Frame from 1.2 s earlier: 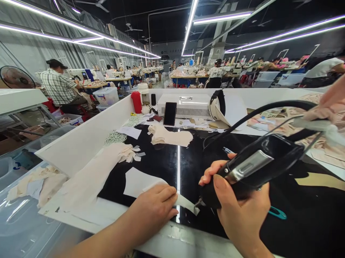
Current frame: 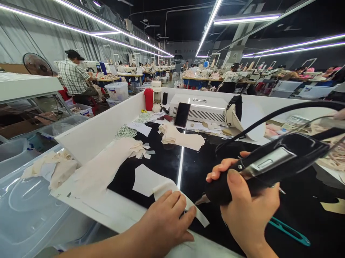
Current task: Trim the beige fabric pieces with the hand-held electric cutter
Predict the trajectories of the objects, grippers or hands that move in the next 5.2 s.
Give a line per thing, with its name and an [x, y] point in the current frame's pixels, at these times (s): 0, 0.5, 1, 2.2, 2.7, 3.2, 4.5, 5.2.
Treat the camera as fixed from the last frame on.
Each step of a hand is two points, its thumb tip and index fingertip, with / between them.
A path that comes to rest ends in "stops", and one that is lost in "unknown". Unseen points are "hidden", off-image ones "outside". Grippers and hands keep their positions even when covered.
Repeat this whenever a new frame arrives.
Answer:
black hand-held electric cutter: [264, 167] [254, 162] [244, 162] [223, 157] [222, 157] [224, 157] [223, 157] [242, 156]
left hand: [193, 242]/[194, 208] [194, 241]/[195, 208] [189, 241]/[193, 209] [193, 234]/[194, 209] [190, 235]/[192, 209] [190, 235]/[192, 209] [189, 218]/[186, 210] [178, 212]/[184, 202]
right hand: [224, 164]/[243, 157] [217, 161]/[234, 155] [212, 158]/[226, 155] [197, 155]/[212, 150] [198, 154]/[213, 149] [197, 155]/[212, 153] [196, 156]/[209, 156] [211, 155]/[222, 152]

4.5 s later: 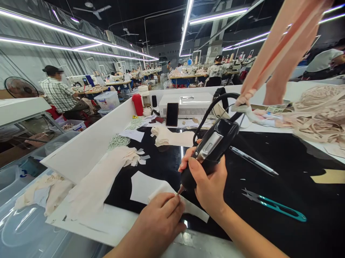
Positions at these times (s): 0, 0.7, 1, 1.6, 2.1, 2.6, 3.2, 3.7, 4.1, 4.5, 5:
black hand-held electric cutter: [210, 152] [226, 148] [239, 156] [252, 164] [249, 169] [250, 169] [251, 168] [248, 161] [236, 161] [232, 156] [231, 162]
pale beige fabric piece: [159, 189] [160, 189] [172, 200] [176, 196] [176, 199] [169, 192] [168, 191] [171, 189] [171, 188] [171, 187] [174, 195]
left hand: [191, 219]/[188, 211] [179, 215]/[184, 203] [164, 200]/[173, 199] [166, 201]/[169, 199] [169, 201]/[169, 211] [188, 217]/[197, 217] [183, 215]/[192, 214] [183, 216]/[192, 213] [185, 216]/[193, 213] [184, 214]/[191, 213] [197, 237]/[194, 218]
right hand: [185, 155]/[198, 153] [198, 152]/[209, 147] [209, 160]/[218, 156] [216, 170]/[225, 158] [212, 174]/[224, 167] [213, 175]/[224, 166] [213, 175]/[224, 160] [212, 166]/[224, 151] [205, 166]/[217, 151] [201, 161]/[214, 147] [203, 167]/[214, 151]

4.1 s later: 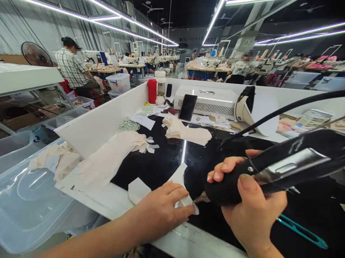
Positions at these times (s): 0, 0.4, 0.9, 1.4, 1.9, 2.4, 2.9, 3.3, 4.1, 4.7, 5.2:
black hand-held electric cutter: [278, 171] [273, 163] [279, 172] [279, 173] [274, 166] [271, 161] [273, 167] [254, 169] [238, 159] [233, 156] [232, 152]
pale beige fabric piece: [177, 181] [176, 180] [178, 188] [183, 200] [187, 203] [193, 212] [181, 222] [176, 217] [178, 219] [180, 219] [182, 218]
left hand: [189, 210]/[196, 209] [187, 208]/[194, 209] [196, 231]/[196, 213] [186, 215]/[190, 206] [191, 219]/[194, 209] [198, 232]/[198, 212] [188, 198]/[191, 197] [176, 198]/[183, 196] [174, 213]/[181, 200] stops
right hand: [234, 168]/[248, 154] [227, 161]/[244, 149] [233, 169]/[245, 153] [230, 170]/[243, 154] [225, 161]/[241, 151] [224, 160]/[241, 149] [226, 168]/[241, 155] [219, 167]/[234, 159] [210, 159]/[226, 154] [203, 156]/[216, 154] [202, 151]/[216, 149]

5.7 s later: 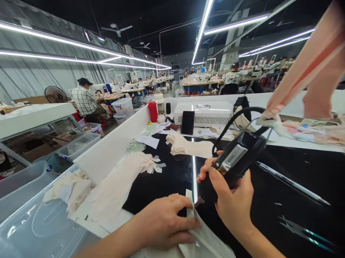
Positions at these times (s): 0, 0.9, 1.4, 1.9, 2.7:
black hand-held electric cutter: [237, 161] [314, 161] outside stops
pale beige fabric piece: [202, 240] [191, 218] [204, 228] [193, 208] [182, 171]
left hand: [199, 247]/[202, 226] [183, 208]/[192, 207] [209, 211]/[209, 215] [179, 184]/[173, 183] [178, 151]/[172, 163]

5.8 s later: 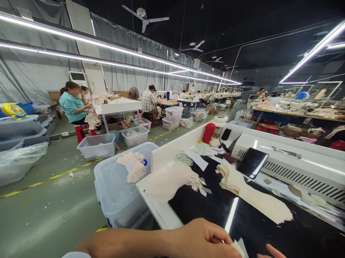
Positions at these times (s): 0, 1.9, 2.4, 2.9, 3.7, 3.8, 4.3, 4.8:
pale beige fabric piece: [239, 249] outside [201, 235] [200, 234] [198, 233] [198, 233] [195, 231] [195, 230]

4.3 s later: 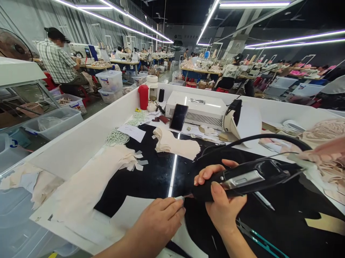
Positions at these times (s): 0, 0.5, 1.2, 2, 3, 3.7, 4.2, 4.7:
black hand-held electric cutter: [239, 181] [238, 181] [237, 180] [236, 180] [234, 178] [295, 228] [292, 226] [290, 224]
pale beige fabric piece: [137, 211] [136, 211] [136, 211] [137, 211] [135, 210] [148, 205] stops
left hand: [180, 217]/[185, 210] [181, 216]/[184, 208] [181, 217]/[184, 208] [179, 217]/[184, 208] [178, 216]/[184, 207] [187, 246]/[190, 232] [187, 243]/[186, 226] [191, 246]/[189, 229]
right hand: [211, 177]/[224, 163] [208, 177]/[221, 163] [210, 176]/[223, 163] [205, 176]/[219, 164] [204, 173]/[219, 163] [247, 220]/[260, 195] [243, 218]/[256, 197] [239, 217]/[252, 196]

